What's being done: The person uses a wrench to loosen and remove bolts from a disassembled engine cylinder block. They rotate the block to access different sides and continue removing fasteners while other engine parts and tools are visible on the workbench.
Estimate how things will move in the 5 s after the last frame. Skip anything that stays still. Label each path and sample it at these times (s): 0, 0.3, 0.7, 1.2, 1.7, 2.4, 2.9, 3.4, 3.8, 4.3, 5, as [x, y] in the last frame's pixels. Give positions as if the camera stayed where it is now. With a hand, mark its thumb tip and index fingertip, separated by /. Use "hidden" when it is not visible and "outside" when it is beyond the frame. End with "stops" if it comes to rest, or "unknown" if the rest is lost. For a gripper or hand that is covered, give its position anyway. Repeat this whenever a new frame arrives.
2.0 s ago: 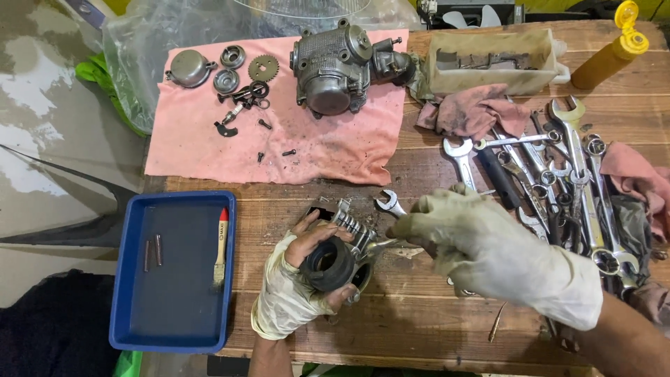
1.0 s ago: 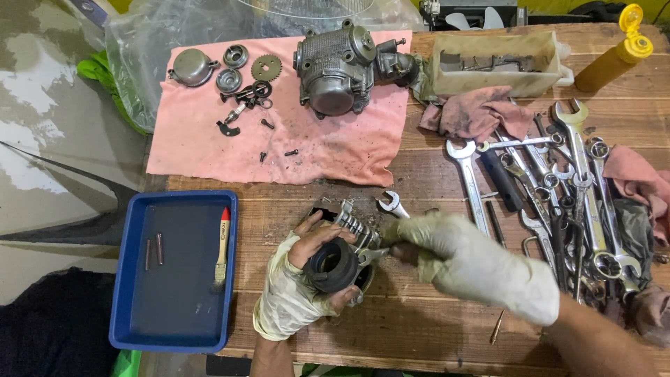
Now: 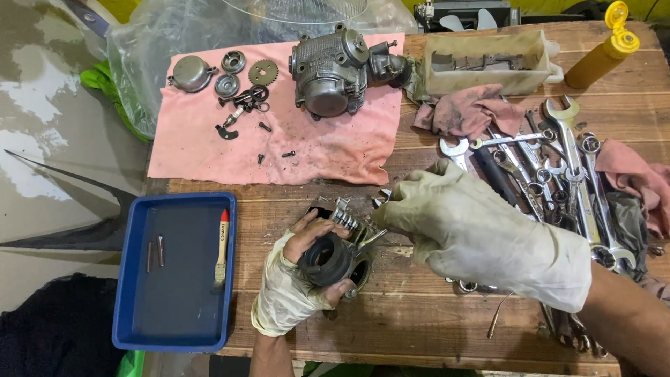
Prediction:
small silver combination wrench: [381, 234] [371, 233] [372, 232] [396, 253] [386, 239] [390, 266] [389, 240] [378, 237] [378, 279] [391, 248] [382, 270]
left hand: [348, 280]/[336, 222] [342, 284]/[331, 223] [348, 282]/[335, 221] [348, 280]/[336, 218] [348, 286]/[334, 219] [329, 266]/[331, 235] [348, 280]/[337, 221] [347, 284]/[335, 223] [328, 265]/[330, 238] [350, 292]/[337, 226] [348, 290]/[337, 228]
right hand: [428, 231]/[367, 219] [400, 201]/[389, 232] [384, 225]/[365, 221] [432, 260]/[421, 274] [432, 255]/[401, 243] [385, 281]/[395, 297] [401, 243]/[383, 242] [401, 237]/[418, 240] [375, 281]/[382, 299] [393, 247]/[388, 256] [380, 275]/[396, 298]

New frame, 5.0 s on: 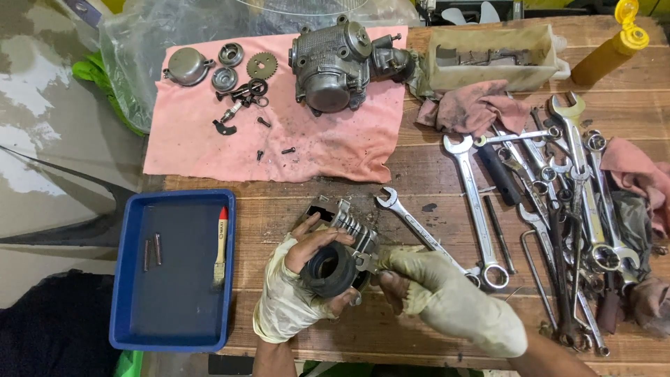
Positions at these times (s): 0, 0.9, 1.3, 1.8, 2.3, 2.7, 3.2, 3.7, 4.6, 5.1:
small silver combination wrench: [385, 272] [382, 241] [385, 269] [394, 247] [385, 243] [396, 264] [392, 249] stops
left hand: [350, 291]/[339, 229] [352, 286]/[336, 224] [355, 285]/[341, 222] [355, 286]/[350, 241] [351, 286]/[338, 222] [353, 284]/[339, 221] [352, 285]/[341, 226] [353, 283]/[344, 229] [352, 285]/[336, 225] [352, 285]/[340, 223]
right hand: [383, 277]/[399, 300] [415, 238]/[409, 251] [379, 273]/[371, 289] [416, 249]/[384, 253] [411, 244]/[405, 263] [389, 272]/[395, 292] [413, 252]/[379, 251] [406, 241]/[389, 269] [432, 254]/[419, 255] [396, 243]/[390, 261]

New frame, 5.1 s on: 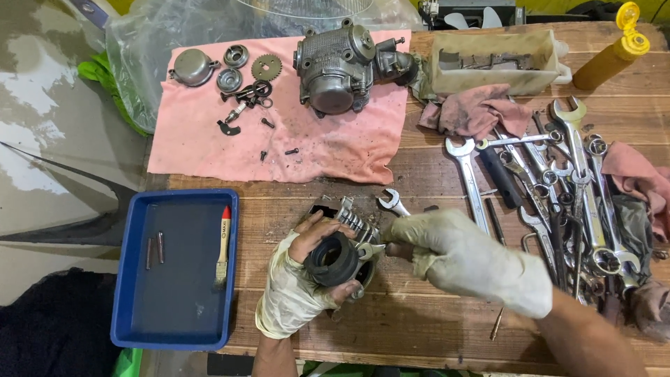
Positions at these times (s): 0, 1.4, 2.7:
right hand: [400, 241]/[393, 260] [420, 245]/[413, 246] [423, 253]/[415, 252]

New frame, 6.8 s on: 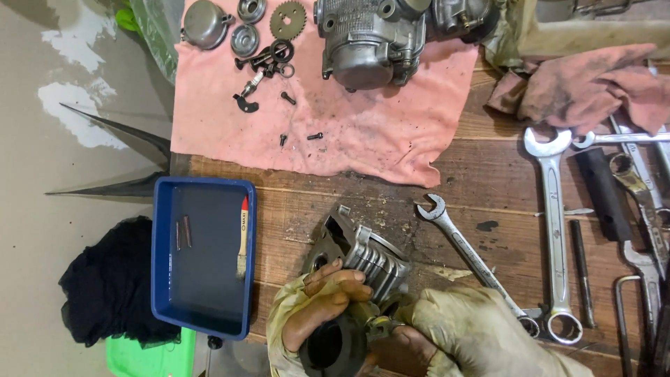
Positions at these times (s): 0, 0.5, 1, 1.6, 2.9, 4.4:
finned engine cylinder head with black rubber intake: [354, 288] [349, 281] [352, 285] [346, 308] [347, 315] [334, 328]
small silver combination wrench: [402, 332] [399, 324] [405, 324] [429, 325] [402, 336] [389, 347]
left hand: [325, 270]/[355, 277] [334, 272]/[358, 271] [344, 281]/[358, 277] [341, 361]/[337, 275] [367, 358]/[342, 291] [324, 350]/[331, 268]
right hand: [400, 331]/[411, 329] [614, 93]/[627, 104] unknown

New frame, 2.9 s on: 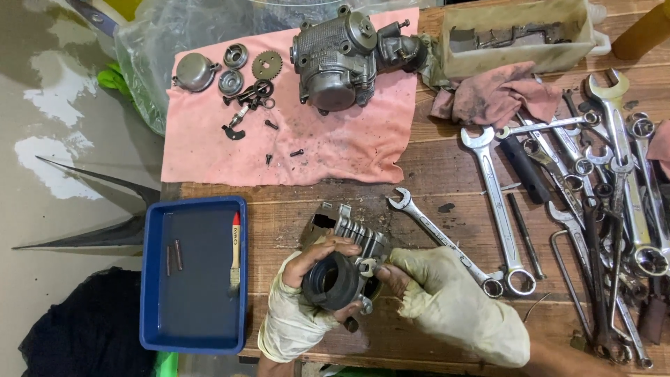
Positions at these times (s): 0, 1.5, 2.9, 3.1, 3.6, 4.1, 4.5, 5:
finned engine cylinder head with black rubber intake: [341, 264] [332, 281] [342, 268] [340, 266] [341, 268] stops
small silver combination wrench: [387, 273] [379, 288] [411, 275] [406, 287] [429, 266] [412, 281] [403, 328] [416, 288]
left hand: [362, 300]/[335, 242] [325, 299]/[324, 233] [369, 284]/[326, 241] [370, 283]/[325, 242] [369, 284]/[325, 245] [372, 283]/[327, 240] [371, 287]/[327, 245] [374, 285]/[332, 246]
right hand: [378, 273]/[405, 293] [365, 295]/[372, 296] [406, 278]/[386, 264] [403, 292]/[427, 312] [430, 289]/[421, 300] [405, 284]/[435, 296] [395, 315]/[388, 329] [409, 291]/[417, 302]

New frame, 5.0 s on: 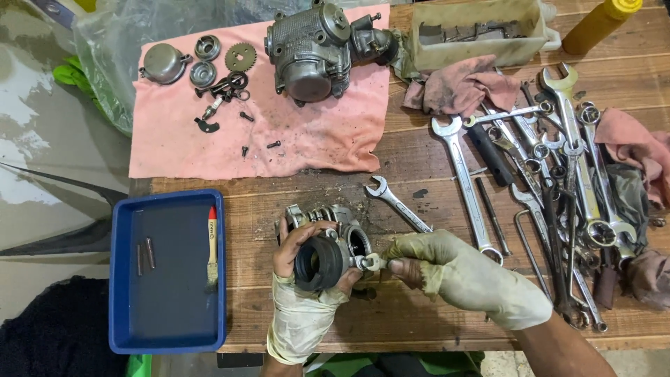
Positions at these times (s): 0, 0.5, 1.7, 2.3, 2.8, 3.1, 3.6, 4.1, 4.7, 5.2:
small silver combination wrench: [396, 265] [420, 245] [398, 250] [420, 264] [401, 247] [394, 245] [386, 281] [405, 260] [404, 254] [402, 256]
left hand: [356, 265]/[314, 229] [352, 267]/[304, 220] [359, 252]/[272, 234] [348, 252]/[295, 224] [353, 252]/[305, 223] [358, 252]/[301, 225] [352, 249]/[300, 228] [350, 256]/[302, 231] [353, 255]/[303, 229] [354, 251]/[301, 227]
right hand: [390, 268]/[397, 279] [422, 246]/[418, 238] [400, 260]/[389, 251] [443, 293]/[410, 265] [427, 258]/[390, 244] [405, 254]/[385, 246] [408, 318]/[388, 271] [413, 263]/[394, 256] [431, 280]/[389, 251] [417, 270]/[379, 245]

